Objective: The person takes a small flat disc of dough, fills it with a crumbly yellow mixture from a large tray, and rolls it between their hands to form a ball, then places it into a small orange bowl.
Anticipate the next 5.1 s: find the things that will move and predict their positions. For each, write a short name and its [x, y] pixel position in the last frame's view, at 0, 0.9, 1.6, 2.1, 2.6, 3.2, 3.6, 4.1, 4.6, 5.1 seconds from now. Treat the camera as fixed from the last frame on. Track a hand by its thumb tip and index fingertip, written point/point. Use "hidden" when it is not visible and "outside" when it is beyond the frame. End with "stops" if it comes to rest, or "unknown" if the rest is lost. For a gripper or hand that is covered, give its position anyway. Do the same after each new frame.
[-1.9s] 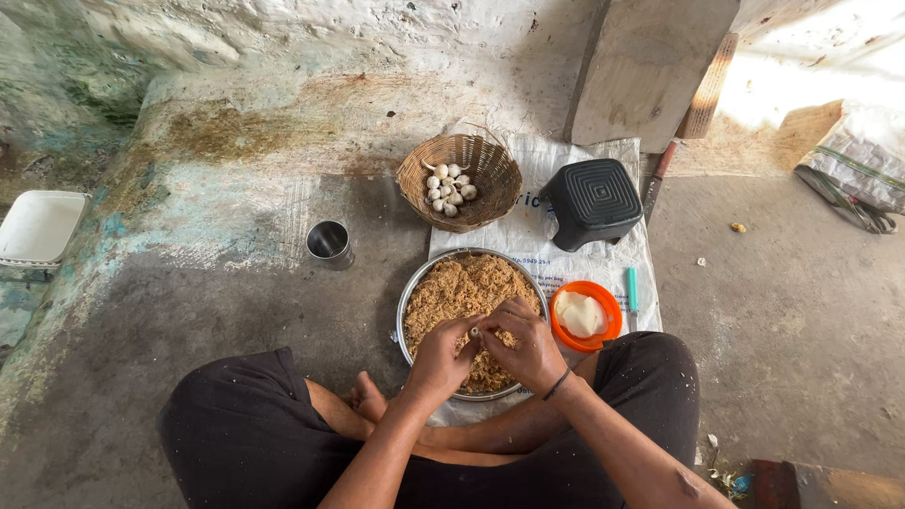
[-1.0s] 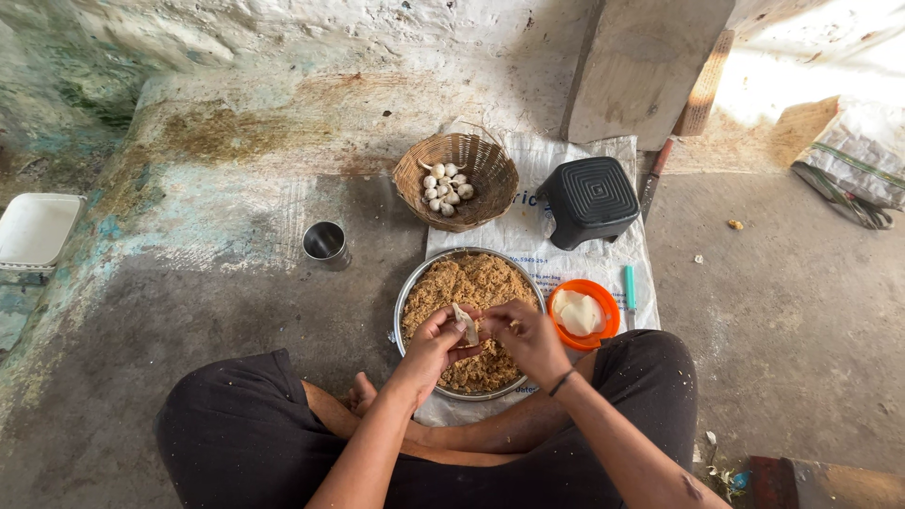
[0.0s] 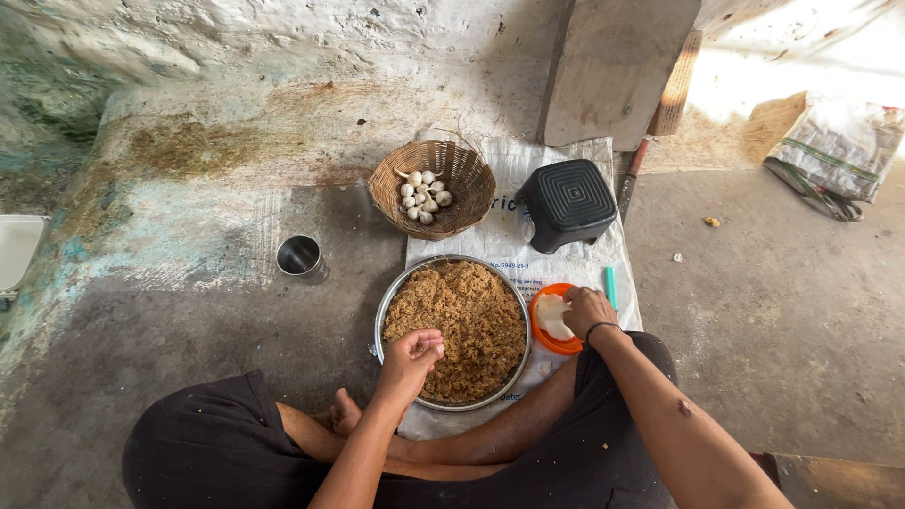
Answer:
white dough disc: [554, 317] [414, 362] [420, 360] [412, 360] [411, 356] [409, 356] [420, 351] [424, 352] [422, 355] [423, 364]
left hand: [440, 347]/[442, 335] [423, 341]/[432, 333] [430, 354]/[440, 337] [434, 342]/[440, 323] [426, 336]/[433, 325] [430, 338]/[433, 327] [430, 345]/[438, 322] [436, 345]/[442, 327] [436, 346]/[444, 328] [443, 348]/[452, 340]
right hand: [568, 314]/[567, 300] [481, 383]/[481, 361] [446, 349]/[430, 337] [453, 340]/[443, 331] [478, 327]/[476, 321] [469, 347]/[468, 330] [477, 333]/[469, 324] [464, 344]/[467, 339] [470, 342]/[462, 329] [459, 348]/[462, 341]

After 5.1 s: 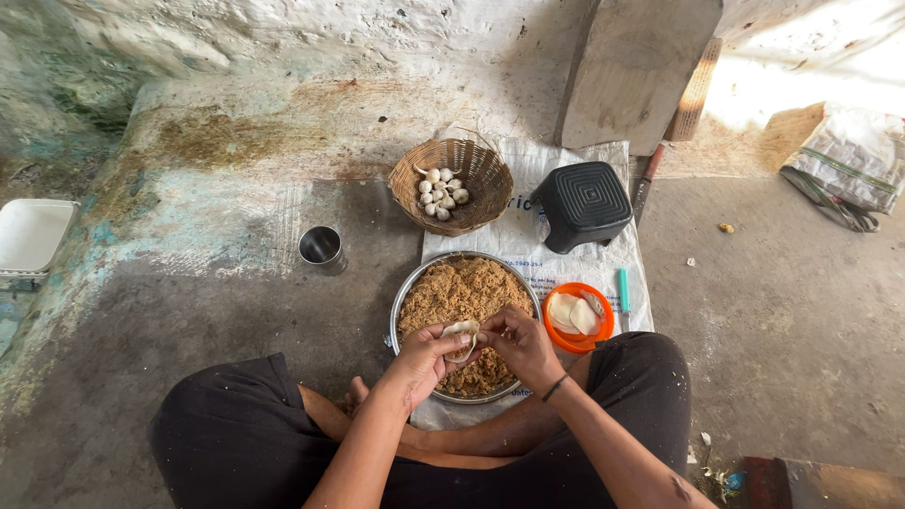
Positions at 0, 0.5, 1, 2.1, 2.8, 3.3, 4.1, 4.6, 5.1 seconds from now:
left hand: [466, 335]/[475, 328] [460, 332]/[468, 324] [467, 341]/[479, 330] [458, 331]/[477, 327] [462, 338]/[480, 327] [482, 342]/[490, 319] [485, 346]/[489, 325] [482, 350]/[477, 335] [476, 335]/[485, 323]
right hand: [481, 337]/[484, 330] [483, 347]/[475, 338] [489, 340]/[482, 334] [494, 344]/[479, 336] [495, 351]/[474, 338] [490, 334]/[486, 323] [486, 339]/[482, 332] [481, 332]/[480, 329] [482, 339]/[481, 314]

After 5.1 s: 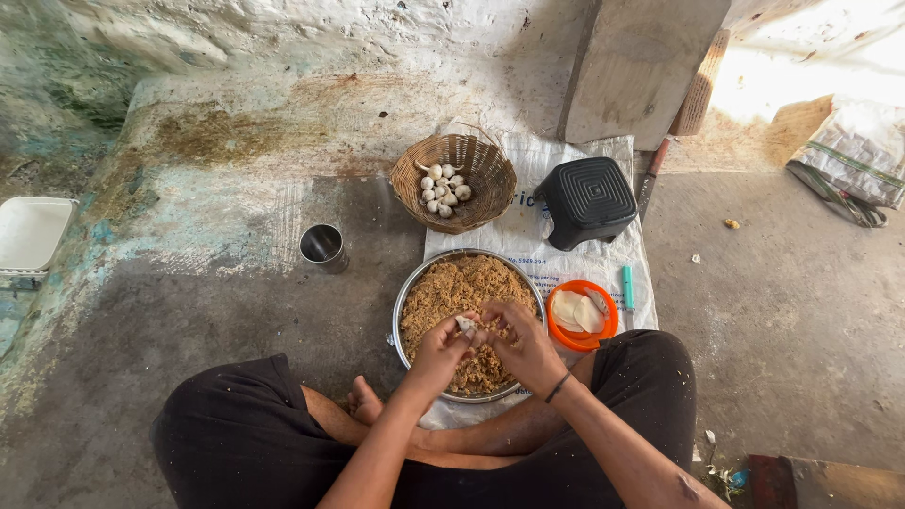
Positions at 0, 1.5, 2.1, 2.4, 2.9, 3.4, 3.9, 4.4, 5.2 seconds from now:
white dough disc: [467, 327] hidden [566, 337] stops
white dough disc: [587, 314] [476, 324] [434, 330] [438, 337] [453, 330] [441, 327] [439, 328] [440, 329] [455, 322]
left hand: [474, 333]/[483, 320] [435, 306]/[466, 319] [435, 325]/[433, 319] [426, 324]/[432, 320] [447, 337]/[461, 315] [440, 319]/[446, 311] [445, 319]/[448, 311] [451, 322]/[452, 315] [461, 330]/[451, 307]
right hand: [481, 337]/[479, 311] [510, 333]/[503, 321] [491, 369]/[477, 351] [491, 316]/[492, 306] [471, 332]/[459, 312] [484, 325]/[496, 325] [469, 324]/[469, 321] [500, 311]/[491, 297] [501, 320]/[497, 307]

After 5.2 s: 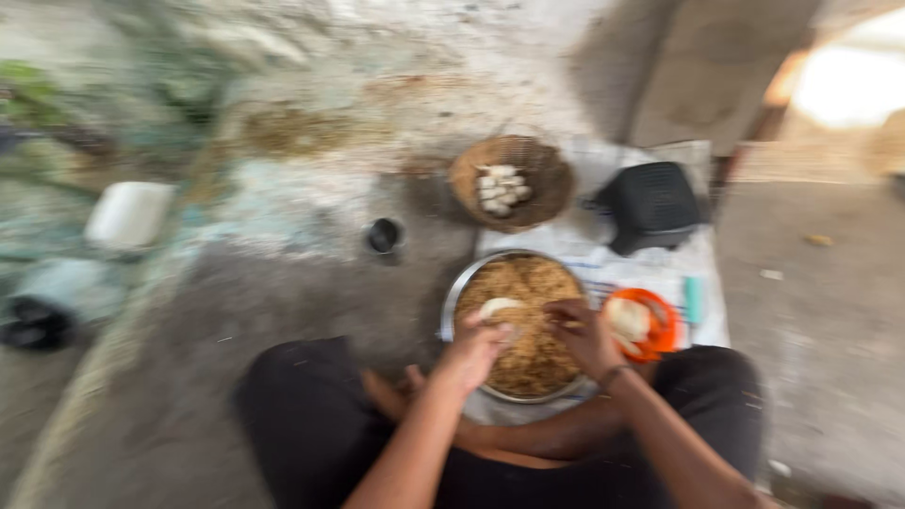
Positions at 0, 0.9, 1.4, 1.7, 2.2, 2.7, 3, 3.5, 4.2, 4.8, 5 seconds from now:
white dough disc: [499, 320] [471, 324] [480, 321] [491, 326] [490, 333] [484, 333] [494, 330] [493, 331] [500, 337] stops
left hand: [503, 328]/[494, 306] [479, 316]/[480, 307] [486, 317]/[489, 307] [494, 321]/[500, 313] [497, 328]/[502, 319] [485, 320]/[497, 318] [497, 328]/[510, 323] [494, 324]/[510, 320] [502, 334]/[517, 324] stops
right hand: [543, 321]/[540, 308] [546, 307]/[549, 300] [519, 341]/[512, 325] [514, 333]/[509, 318] [511, 332]/[510, 316] [516, 346]/[502, 325] [523, 328]/[516, 322] [529, 337]/[513, 319] [528, 335]/[519, 325] [529, 343]/[518, 333] [530, 343]/[512, 326]

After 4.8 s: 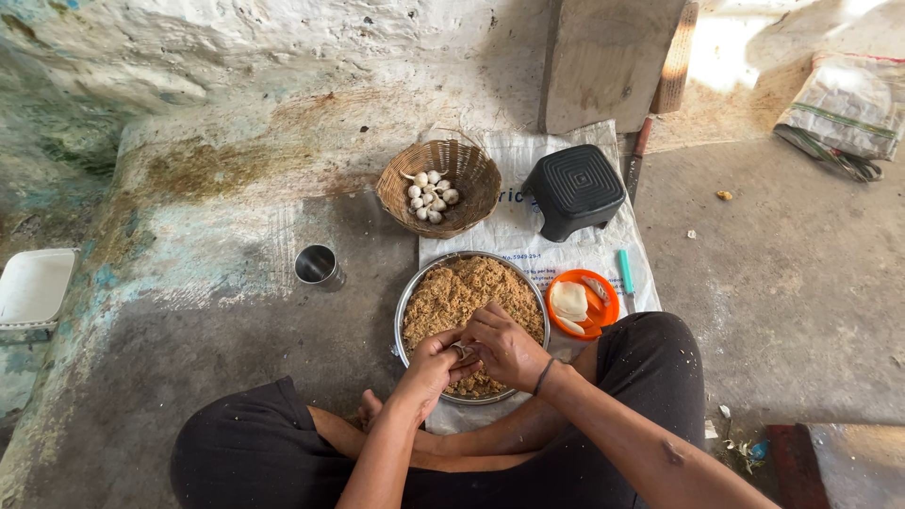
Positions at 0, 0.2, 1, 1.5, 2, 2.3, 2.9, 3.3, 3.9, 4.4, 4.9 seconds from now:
white dough disc: [461, 351] [457, 347] [469, 335] [474, 335] [463, 331] [451, 318] [525, 311] hidden hidden [599, 330] [599, 330]
white dough disc: [568, 300] [568, 300] [568, 300] [568, 300] [568, 300] [568, 300] [568, 300] hidden hidden [602, 283] [434, 336]
left hand: [462, 349]/[476, 337] [457, 346]/[475, 332] [481, 345]/[479, 331] [478, 345]/[479, 326] [483, 335]/[477, 331] [455, 322]/[452, 304] [462, 323]/[451, 308] [466, 332]/[465, 321] [458, 331]/[458, 322] [453, 331]/[457, 323] [430, 330]/[433, 328]
right hand: [481, 349]/[468, 341] [481, 349]/[461, 335] [485, 332]/[474, 325] [488, 334]/[478, 332] [487, 315]/[481, 313] [501, 317]/[501, 316] [529, 327]/[528, 306] [561, 310]/[568, 297] [561, 307]/[563, 301] [607, 272]/[604, 269] [474, 324]/[472, 306]

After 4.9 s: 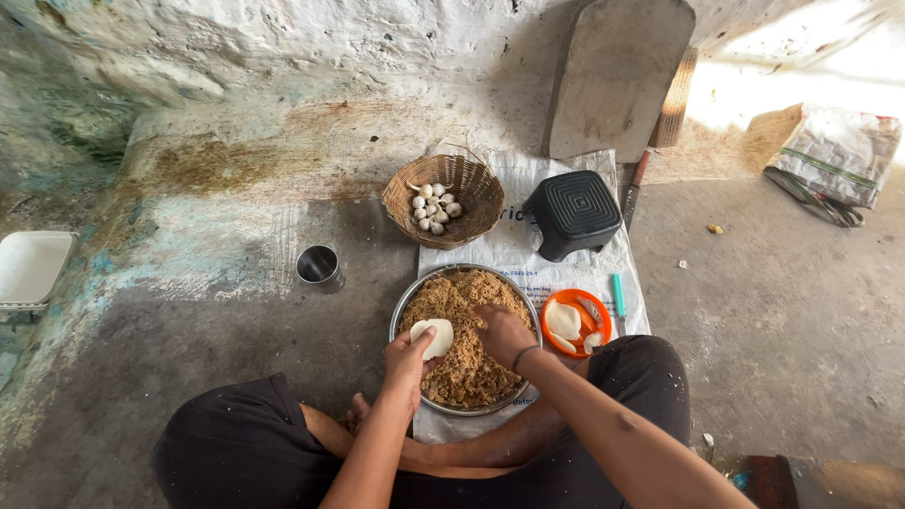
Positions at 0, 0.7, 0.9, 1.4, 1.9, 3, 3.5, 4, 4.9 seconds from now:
white dough disc: [433, 338] [418, 334] [432, 335] [443, 341] [439, 334] [442, 335] [450, 331] [450, 332] [458, 338]
left hand: [431, 330]/[434, 329] [419, 329]/[420, 320] [429, 331]/[432, 324] [440, 330]/[445, 325] [428, 322]/[438, 316] [443, 328]/[445, 325] [455, 337]/[457, 321] [446, 336]/[453, 318] [454, 330]/[459, 323]
right hand: [475, 328]/[473, 311] [476, 327]/[475, 326] [478, 310]/[478, 307] [453, 338]/[436, 324] [456, 336]/[447, 330] [491, 327]/[477, 314] [465, 331]/[464, 326] [479, 341]/[462, 326] [475, 336]/[472, 330]

